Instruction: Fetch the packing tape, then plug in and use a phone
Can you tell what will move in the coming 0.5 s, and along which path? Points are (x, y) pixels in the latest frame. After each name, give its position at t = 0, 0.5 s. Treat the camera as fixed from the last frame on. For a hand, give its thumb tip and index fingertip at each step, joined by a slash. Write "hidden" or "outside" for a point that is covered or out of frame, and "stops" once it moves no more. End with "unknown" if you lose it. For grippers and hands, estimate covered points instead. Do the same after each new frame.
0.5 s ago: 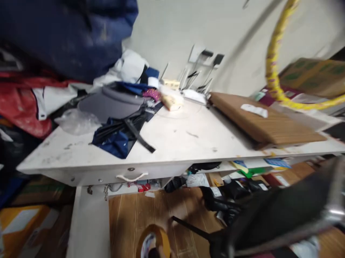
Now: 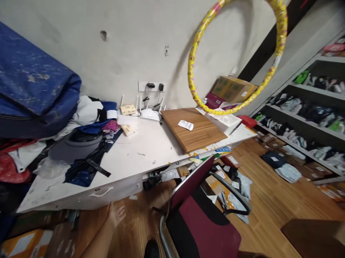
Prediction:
left hand: (113, 202)/(117, 204) (169, 210)/(170, 214)

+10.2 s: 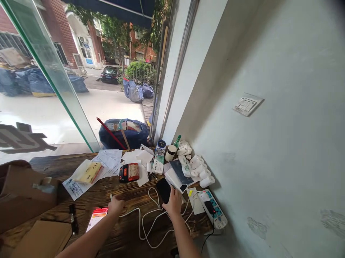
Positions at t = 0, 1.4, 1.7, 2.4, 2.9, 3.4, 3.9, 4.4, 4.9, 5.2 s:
black phone with pink screen: (164, 191) (161, 194) (161, 194) (162, 190) (152, 182) (127, 191) (101, 203) (86, 208) (79, 211) (82, 209)
red and black portable printer: (129, 173) (118, 188) (118, 190) (118, 181) (113, 182) stops
white charging cable: (139, 219) (143, 211) (144, 213) (162, 217) stops
left hand: (124, 197)/(122, 195) (119, 177)/(116, 175) (120, 180)/(112, 178) (122, 170)/(109, 173) (145, 188)/(150, 181) (121, 192)/(131, 181) (101, 210)/(118, 186) (87, 221)/(111, 189) (87, 223)/(109, 189) (89, 218)/(111, 186)
right hand: (166, 202)/(170, 186) (123, 195)/(121, 204) (122, 198)/(121, 203) (165, 205)/(168, 190) (153, 189)/(163, 185) (133, 211)/(149, 186) (117, 221)/(136, 188) (115, 200)/(117, 189) (98, 221)/(112, 187) (113, 191)/(112, 178)

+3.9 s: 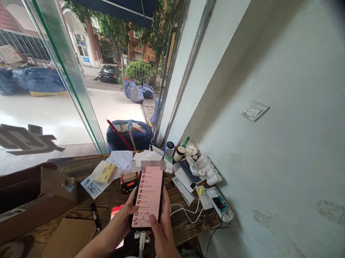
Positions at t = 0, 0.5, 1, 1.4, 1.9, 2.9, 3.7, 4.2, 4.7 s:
black phone with pink screen: (148, 196) (140, 201) (137, 203) (138, 201) (137, 206) (135, 196) stops
left hand: (136, 204)/(142, 184) (128, 214)/(135, 187) (127, 215)/(136, 187) (125, 212)/(135, 185) unknown
right hand: (156, 212)/(162, 186) (152, 195)/(148, 186) (142, 213)/(143, 185) (152, 187)/(143, 176) (156, 171)/(146, 171) (141, 212)/(139, 186) (145, 198)/(147, 173) unknown

